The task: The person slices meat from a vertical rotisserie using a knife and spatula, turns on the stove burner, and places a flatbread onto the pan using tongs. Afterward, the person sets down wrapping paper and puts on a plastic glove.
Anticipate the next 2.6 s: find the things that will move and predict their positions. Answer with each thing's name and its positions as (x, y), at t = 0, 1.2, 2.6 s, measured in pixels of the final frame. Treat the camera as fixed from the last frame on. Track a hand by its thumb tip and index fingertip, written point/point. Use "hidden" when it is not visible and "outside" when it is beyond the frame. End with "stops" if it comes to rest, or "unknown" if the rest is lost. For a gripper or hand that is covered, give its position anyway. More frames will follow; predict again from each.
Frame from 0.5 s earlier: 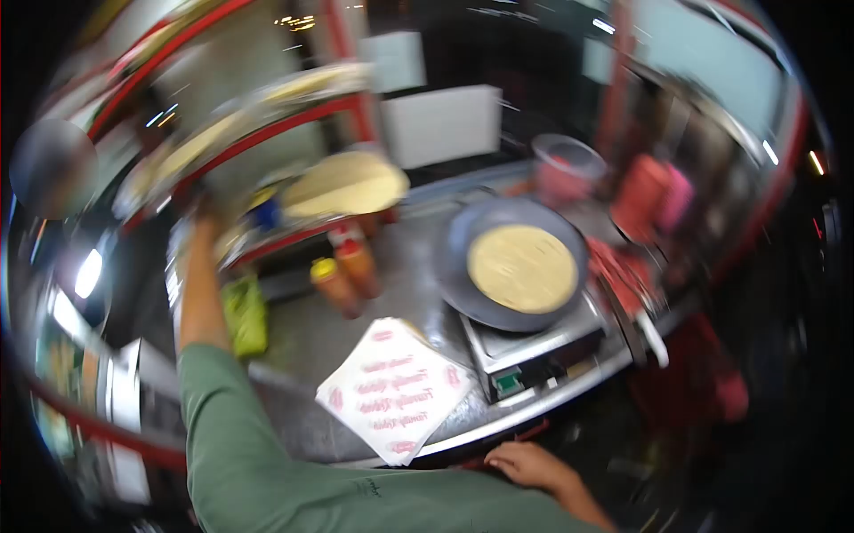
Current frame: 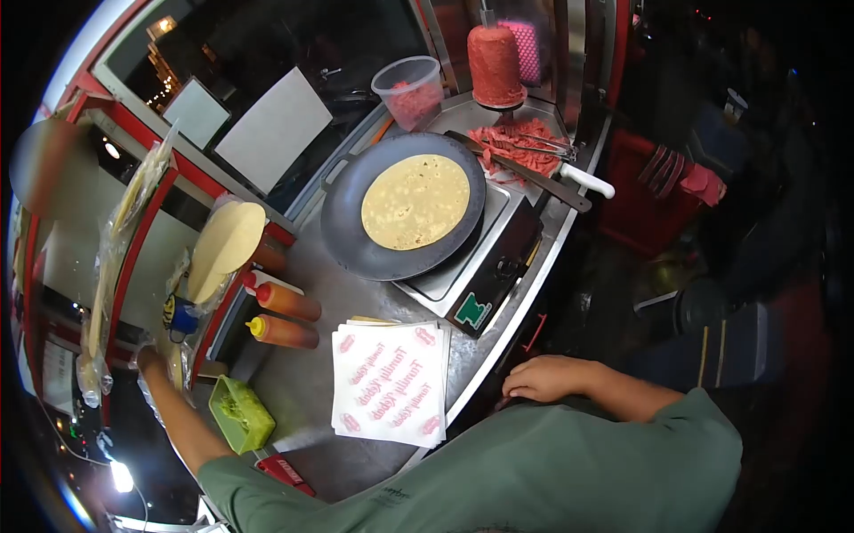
clear plastic glove: (147, 362) (538, 278) (499, 334)
left hand: (150, 351)/(149, 348) (545, 315)/(542, 326) (430, 384)/(447, 293)
right hand: (511, 397)/(506, 396) (572, 274)/(564, 269) (540, 379)/(533, 381)

